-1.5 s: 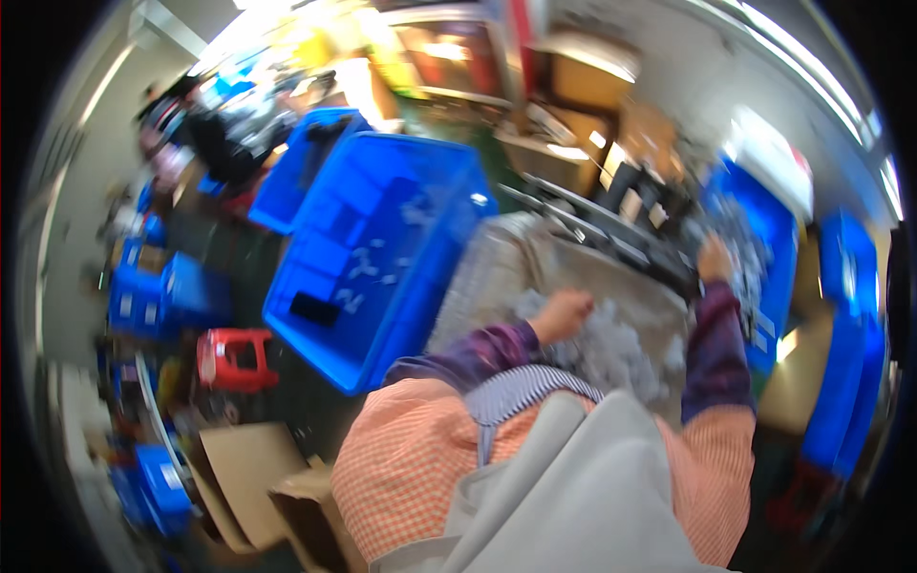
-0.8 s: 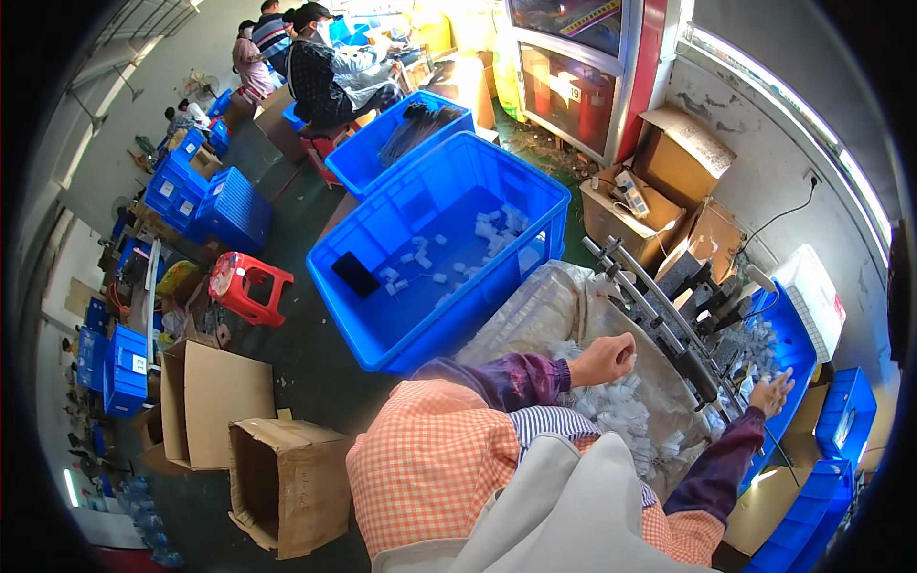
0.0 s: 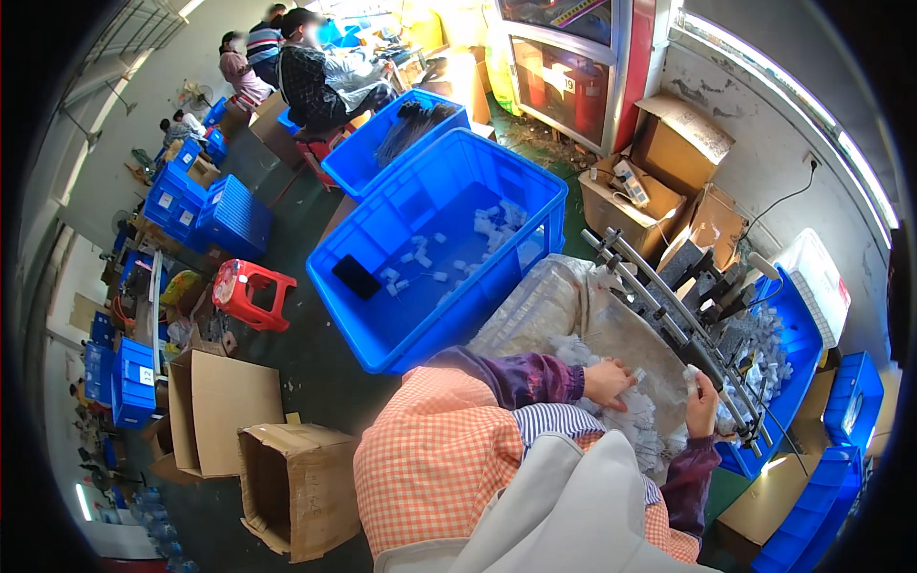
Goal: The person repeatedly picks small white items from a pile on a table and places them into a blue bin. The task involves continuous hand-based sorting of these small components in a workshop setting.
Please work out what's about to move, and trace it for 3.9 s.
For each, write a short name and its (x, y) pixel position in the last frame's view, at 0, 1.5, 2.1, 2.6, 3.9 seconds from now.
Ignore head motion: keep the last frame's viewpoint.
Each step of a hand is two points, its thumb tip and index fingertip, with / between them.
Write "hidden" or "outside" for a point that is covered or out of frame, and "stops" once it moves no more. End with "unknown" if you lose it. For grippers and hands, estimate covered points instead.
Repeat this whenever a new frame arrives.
small white plastic part: (691, 374) (731, 326) stops
left hand: (619, 409)/(630, 381) (598, 419)/(615, 389) (584, 416)/(608, 395) (590, 410)/(610, 391) (636, 395)/(650, 382)
right hand: (690, 380)/(694, 371) (732, 332)/(734, 327) (730, 331)/(733, 324) (730, 327)/(733, 319) (729, 335)/(734, 333)

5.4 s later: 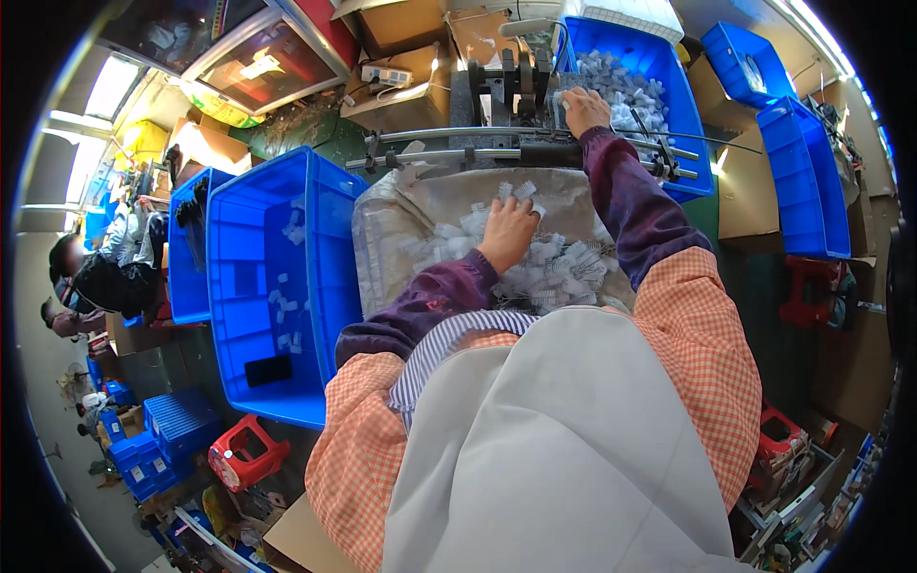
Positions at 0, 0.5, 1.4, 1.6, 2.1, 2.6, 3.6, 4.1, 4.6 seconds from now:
small white plastic part: (559, 97) (553, 97) (550, 97) (539, 100) (563, 97) hidden hidden hidden hidden
small white plastic part: hidden hidden hidden hidden (503, 174) (538, 159) (557, 97) (543, 99) (561, 97)
left hand: (526, 228)/(530, 216) (525, 219)/(524, 209) (514, 201)/(518, 189) (512, 193)/(517, 181) (506, 177)/(507, 164) (533, 165)/(529, 147) (508, 237)/(503, 226) (503, 211)/(503, 207) (494, 182)/(493, 180)
right hand: (568, 101)/(563, 97) (564, 103)/(559, 99) (562, 105)/(569, 101) (538, 104)/(545, 99) (581, 103)/(582, 100) (544, 160)/(527, 150) (565, 100)/(566, 94) (541, 103)/(548, 101) (576, 104)/(578, 104)

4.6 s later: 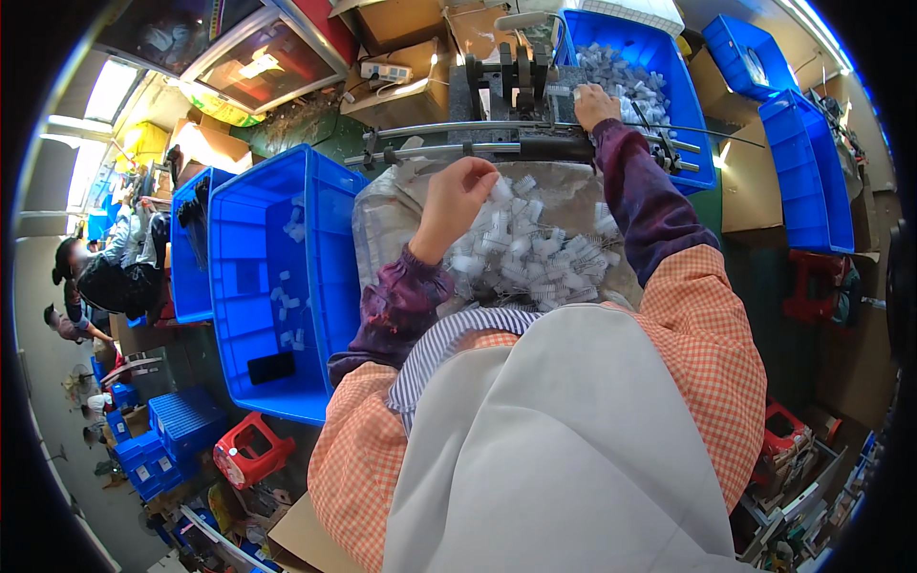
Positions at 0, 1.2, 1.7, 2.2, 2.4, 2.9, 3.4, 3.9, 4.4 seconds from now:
small white plastic part: (500, 188) (552, 90) (554, 90) (538, 89) (559, 91) hidden hidden hidden hidden
small white plastic part: hidden hidden hidden (491, 185) (499, 183) (535, 149) (555, 90) (554, 90) (541, 94)
small white plastic part: hidden hidden hidden hidden hidden hidden hidden (501, 238) (496, 215)
left hand: (492, 176)/(492, 174) (504, 213)/(500, 206) (494, 190)/(490, 185) (482, 179)/(479, 173) (488, 177)/(484, 172) (522, 152)/(518, 147) (498, 249)/(496, 234) (492, 242)/(497, 230) (485, 214)/(489, 204)
right hand: (576, 97)/(578, 97) (556, 92)/(555, 87) (563, 100)/(572, 96) (549, 99)/(555, 94) (574, 98)/(576, 93) (544, 150)/(528, 136) (560, 93)/(560, 91) (563, 93)/(563, 87) (541, 99)/(547, 93)

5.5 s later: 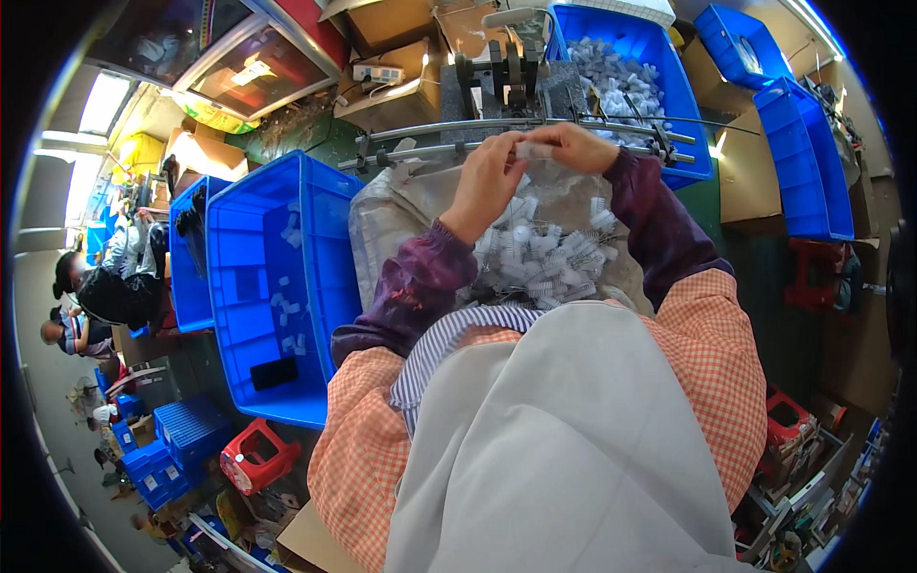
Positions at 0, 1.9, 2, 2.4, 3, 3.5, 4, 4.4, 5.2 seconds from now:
small white plastic part: (533, 150) (567, 78) (574, 72) hidden hidden hidden hidden hidden hidden
small white plastic part: hidden (518, 186) (519, 184) (533, 151) (547, 86) (551, 85) (535, 88) (562, 84) hidden
small white plastic part: hidden hidden hidden hidden hidden hidden hidden (512, 185) (550, 85)
left hand: (525, 164)/(522, 147) (508, 187)/(510, 172) (511, 185)/(513, 170) (533, 171)/(523, 147) (506, 238)/(509, 228) (502, 221)/(501, 202) (496, 215)/(503, 193) (503, 190)/(506, 175) (497, 229)/(492, 211)
right hand: (534, 153)/(518, 147) (586, 83)/(591, 81) (593, 80)/(598, 78) (540, 148)/(527, 140) (553, 88)/(549, 82) (560, 95)/(569, 90) (538, 94)/(543, 89) (586, 82)/(587, 79) (558, 88)/(557, 84)

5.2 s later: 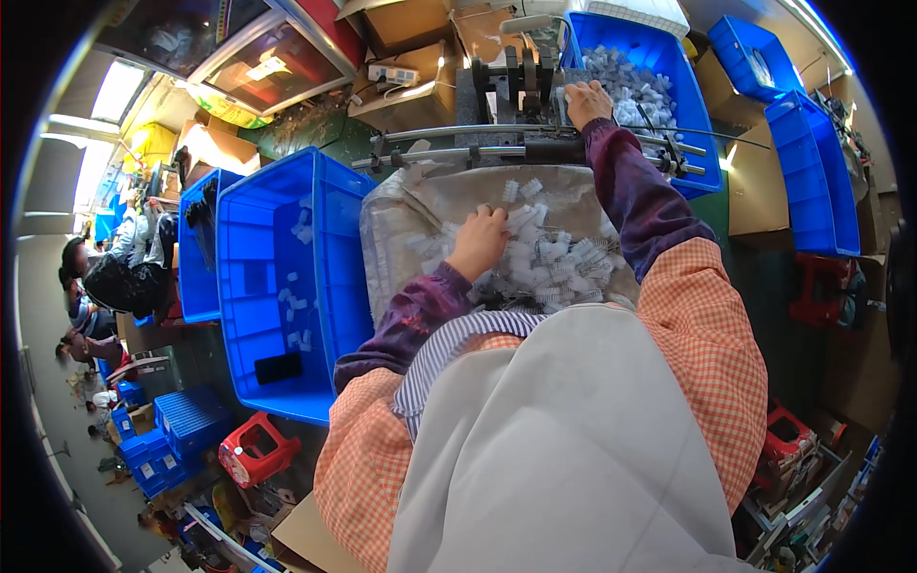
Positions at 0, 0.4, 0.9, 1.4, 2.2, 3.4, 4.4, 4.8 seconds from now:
small white plastic part: (560, 93) (559, 93) (556, 94) (543, 93) (587, 80) hidden hidden hidden
small white plastic part: hidden hidden (497, 227) (491, 208) (529, 187) (558, 94) (537, 92) (573, 89)
small white plastic part: hidden hidden hidden hidden hidden hidden (510, 192) (527, 183)
left hand: (506, 235)/(501, 217) (503, 227)/(502, 222) (496, 232)/(496, 227) (493, 206)/(491, 201) (518, 186)/(515, 180) (512, 211)/(512, 203) (505, 184)/(504, 179) (514, 174)/(513, 172)
right hand: (569, 96)/(567, 92) (566, 97)/(565, 91) (564, 96)/(562, 89) (552, 102)/(559, 96) (607, 89)/(611, 84) (564, 97)/(561, 91) (547, 101)/(553, 97) (593, 95)/(598, 89)

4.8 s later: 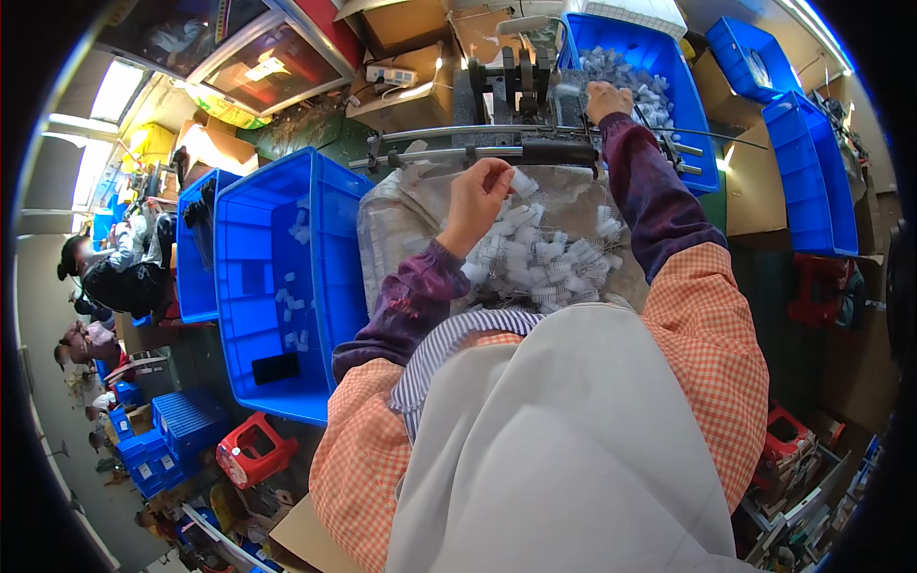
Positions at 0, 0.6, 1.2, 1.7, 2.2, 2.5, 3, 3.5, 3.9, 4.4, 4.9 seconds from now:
small white plastic part: (523, 183) (567, 101) (553, 95) (558, 94) (541, 101) (533, 93) (575, 88) hidden hidden hidden hidden
small white plastic part: hidden hidden hidden hidden hidden hidden (518, 180) (536, 158) (560, 95) (553, 93) (566, 92)
left hand: (510, 174)/(509, 172) (518, 196)/(509, 180) (511, 221)/(511, 207) (508, 219)/(505, 203) (510, 211)/(513, 203) (508, 197)/(506, 186) (513, 180)/(504, 172) (523, 174)/(511, 166) (514, 201)/(509, 184) (511, 205)/(509, 193) (510, 205)/(509, 193)
right hand: (590, 96)/(596, 90) (567, 105)/(561, 101) (559, 95)/(557, 90) (567, 101)/(573, 93) (546, 108)/(551, 100) (547, 103)/(552, 95) (600, 92)/(603, 87) (544, 155)/(532, 150) (567, 97)/(563, 94) (558, 94)/(556, 90) (569, 97)/(569, 92)

